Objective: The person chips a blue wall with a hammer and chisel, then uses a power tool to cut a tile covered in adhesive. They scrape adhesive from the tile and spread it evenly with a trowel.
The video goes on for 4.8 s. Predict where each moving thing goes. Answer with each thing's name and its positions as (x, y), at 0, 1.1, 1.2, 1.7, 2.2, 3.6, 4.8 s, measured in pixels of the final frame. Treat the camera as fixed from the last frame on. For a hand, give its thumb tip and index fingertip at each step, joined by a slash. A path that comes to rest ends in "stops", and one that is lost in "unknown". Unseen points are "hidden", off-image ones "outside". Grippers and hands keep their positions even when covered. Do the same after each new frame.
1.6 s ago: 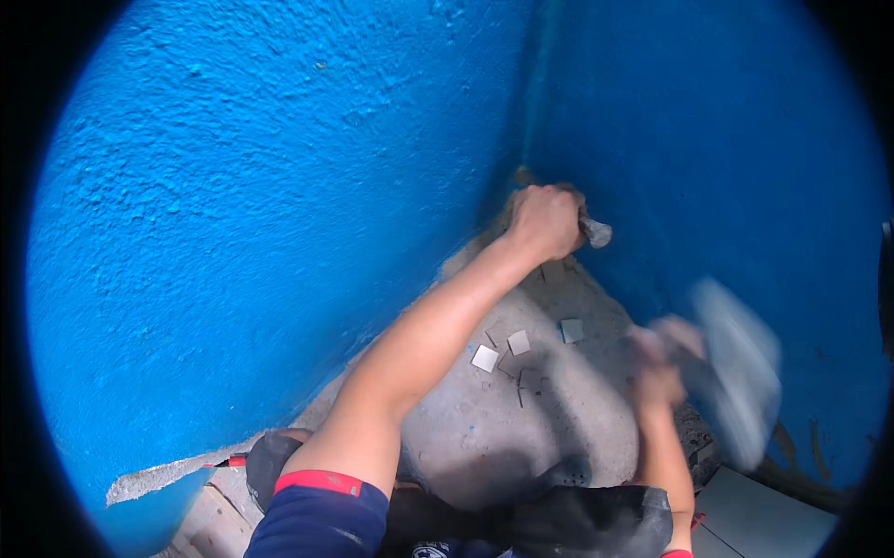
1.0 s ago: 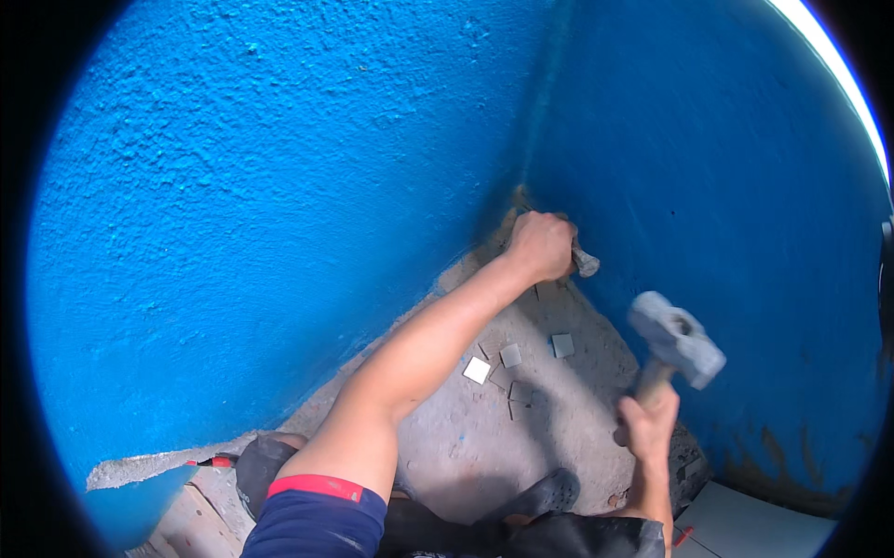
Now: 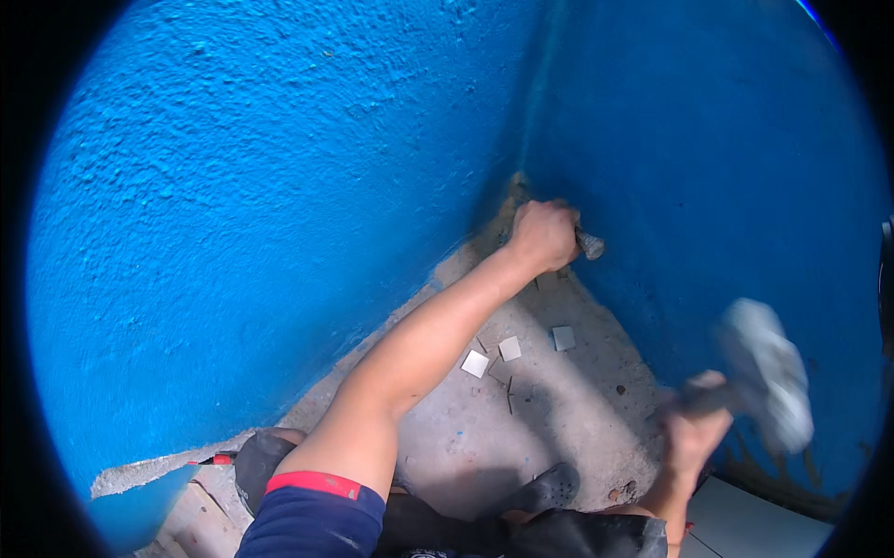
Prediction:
sledge hammer with wooden handle: (747, 388) (781, 474) (751, 458) (623, 356) (703, 368) (580, 375) (577, 382)
steel chisel: (583, 241) (585, 234) (585, 237) (579, 265) (596, 245) (550, 296) (534, 282)
left hand: (567, 236)/(571, 229) (571, 232)/(576, 226) (573, 233)/(578, 226) (559, 260)/(565, 253) (569, 247)/(573, 239) (538, 295)/(548, 284) (544, 274)/(539, 263)
right hand: (678, 395)/(690, 401) (726, 445)/(733, 431) (671, 395)/(673, 379) (586, 396)/(595, 399) (613, 358)/(618, 354) (568, 412)/(573, 400) (561, 420)/(566, 412)

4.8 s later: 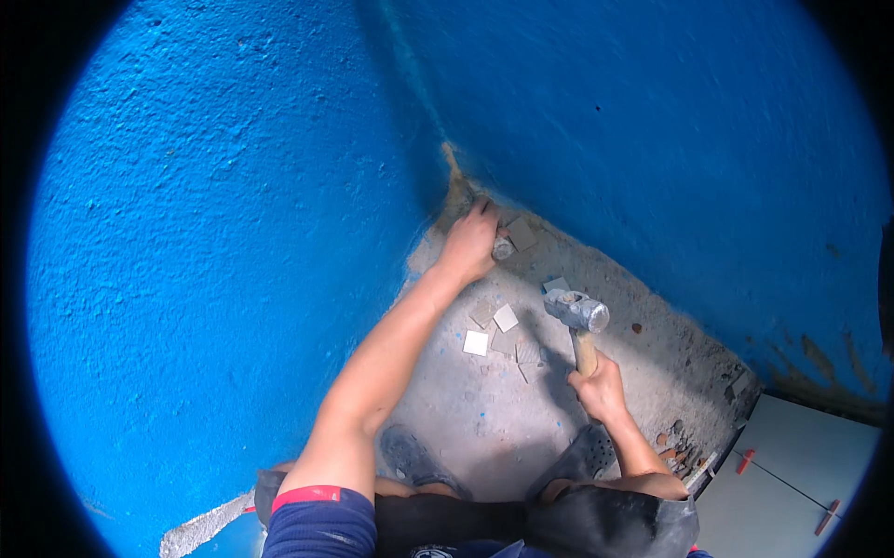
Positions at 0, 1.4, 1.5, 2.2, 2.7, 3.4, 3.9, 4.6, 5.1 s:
sledge hammer with wooden handle: (580, 332) (571, 216) (567, 212) (643, 134) (587, 246) (627, 293) (505, 305) (528, 340) (474, 273)
steel chisel: (499, 244) (495, 186) (482, 185) (482, 179) (460, 224) (476, 234) (468, 228) (438, 245) (466, 224)
left hand: (506, 233)/(498, 224) (507, 178)/(502, 181) (497, 175)/(491, 181) (493, 180)/(493, 170) (485, 205)/(484, 210) (492, 207)/(487, 211) (486, 205)/(480, 213) (463, 215)/(471, 219) (470, 202)/(477, 214)
right hand: (574, 376)/(578, 365) (577, 266)/(587, 253) (576, 283)/(580, 265) (610, 248)/(617, 220) (589, 317)/(595, 307) (600, 354)/(617, 350) (539, 330)/(542, 315) (553, 374)/(553, 358) (516, 319)/(519, 297)

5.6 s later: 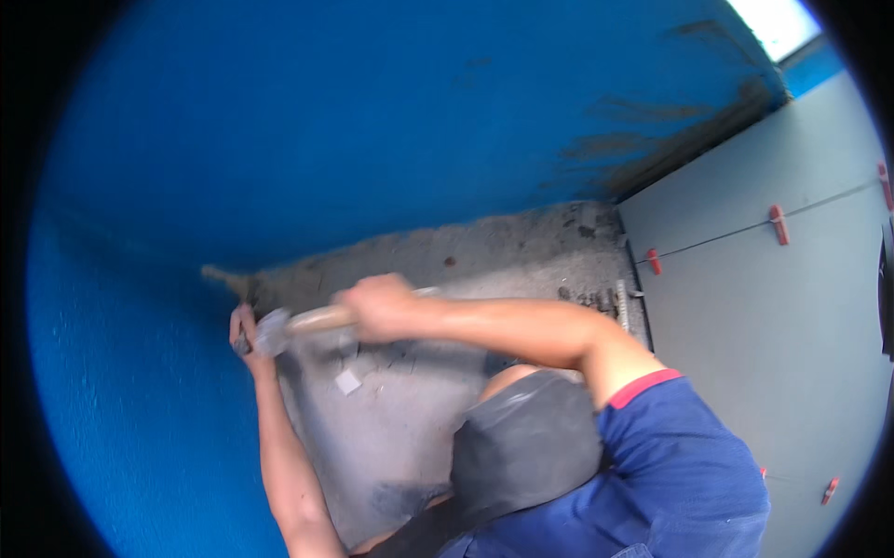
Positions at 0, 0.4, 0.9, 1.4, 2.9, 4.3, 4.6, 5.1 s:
sledge hammer with wooden handle: (299, 325) (476, 313) (483, 304) (467, 310) (502, 304) (479, 310) stops
steel chisel: (243, 340) (337, 303) (420, 355) (429, 350) stops
small grey square tile piece: (371, 296) (371, 296) (371, 296) (366, 289) (449, 236) stops
left hand: (245, 307)/(251, 304) (348, 299)/(341, 317) (431, 328)/(418, 339) (376, 300)/(359, 285) (421, 281)/(416, 273) (442, 259)/(437, 246) (440, 272)/(436, 262) (412, 278)/(404, 273)
right hand: (371, 322)/(356, 310) (504, 285)/(491, 281) (470, 352)/(470, 316) (473, 347)/(461, 319) (502, 346)/(490, 320) (495, 343)/(477, 319) (490, 344)/(474, 319) (489, 337)/(481, 310)

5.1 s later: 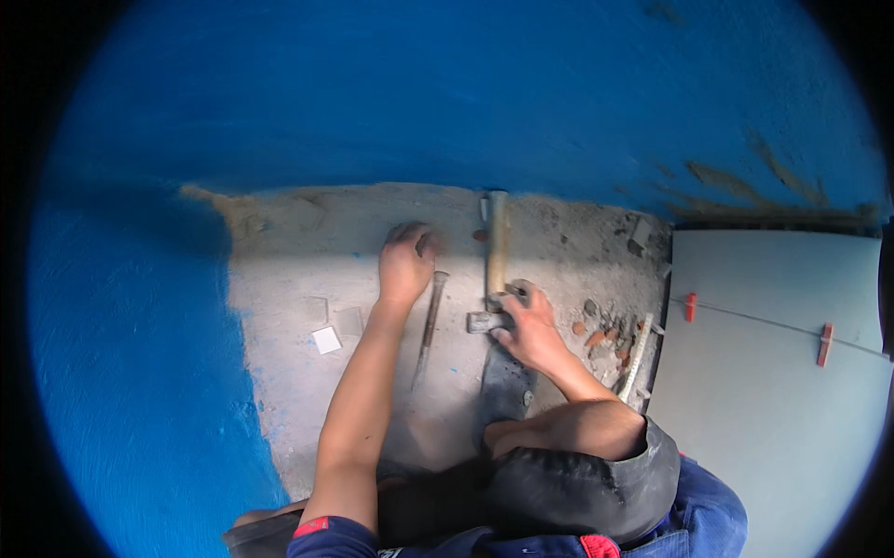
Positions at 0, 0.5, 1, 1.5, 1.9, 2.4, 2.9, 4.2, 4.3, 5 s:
left hand: (433, 240)/(425, 231) (325, 215)/(310, 189) (317, 303)/(307, 277) outside/(193, 548) outside outside outside outside/(517, 553) outside/(517, 553) outside
right hand: (501, 331)/(502, 300) (490, 327)/(489, 313) (576, 425)/(571, 382) outside outside outside unknown

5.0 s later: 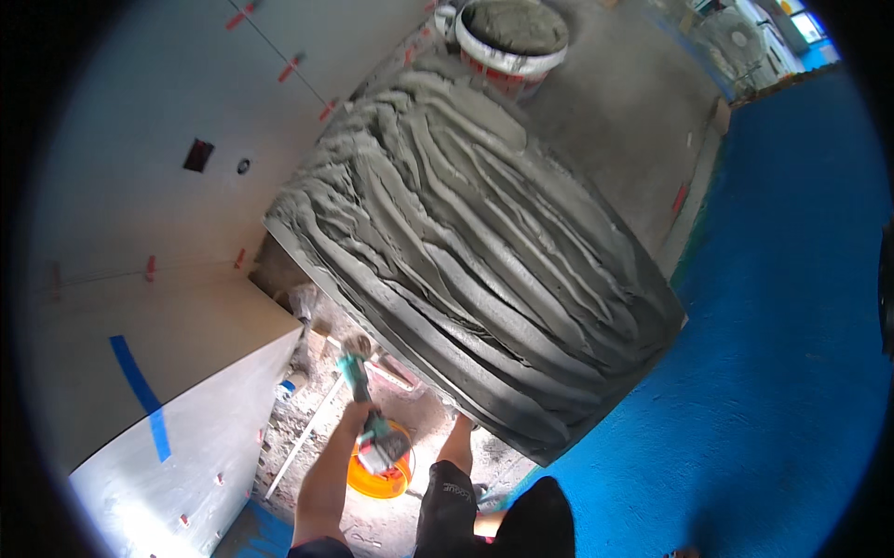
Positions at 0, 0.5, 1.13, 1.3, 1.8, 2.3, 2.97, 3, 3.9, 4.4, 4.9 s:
teal angle grinder: (366, 405) (381, 538) outside outside outside outside outside outside (320, 549) (352, 532) (348, 506)
trowel with green handle: outside outside outside outside outside outside (330, 550) (348, 551) outside (618, 546) (733, 441)
left hand: (372, 408)/(372, 411) (398, 552)/(381, 542) outside outside outside outside outside outside (339, 554)/(330, 548) (361, 536)/(354, 532) (354, 511)/(331, 495)
right hand: (671, 554)/(677, 552) (673, 535)/(685, 527) (626, 490)/(640, 479) (582, 491)/(598, 478) outside/(257, 555) outside outside outside outside outside (696, 497)/(696, 495)

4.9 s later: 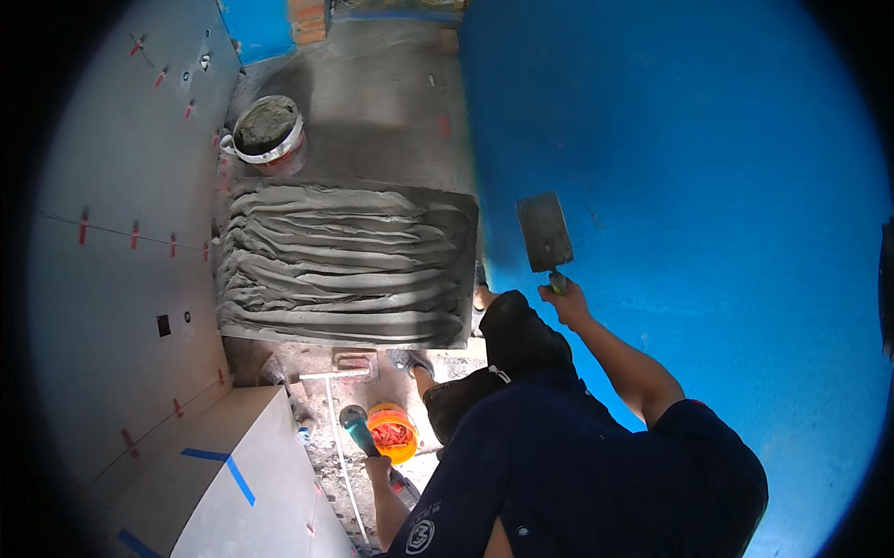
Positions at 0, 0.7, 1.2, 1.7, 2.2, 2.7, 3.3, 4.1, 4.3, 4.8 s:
teal angle grinder: (373, 453) (393, 465) (336, 188) (344, 159) (414, 171) (440, 113) (425, 128) (450, 142) (444, 145) (439, 146)
trowel with green handle: (548, 241) (483, 82) (507, 60) (422, 32) (256, 139) (253, 160) (227, 224) (264, 246) (251, 243) (217, 292)
left hand: (383, 458)/(366, 460) (427, 441)/(401, 455) (349, 191)/(343, 199) (356, 155)/(337, 178) (419, 150)/(416, 186) (436, 94)/(443, 114) (421, 110)/(431, 140) (442, 126)/(456, 145) (435, 127)/(450, 146) (432, 126)/(449, 145)
right hand: (541, 290)/(547, 290) (483, 107)/(492, 110) (501, 75)/(509, 81) (427, 33)/(440, 34) (261, 122)/(275, 118) (250, 147)/(264, 138) (222, 221)/(231, 204) (263, 216)/(254, 218) (253, 216)/(248, 214) (217, 281)/(216, 278)

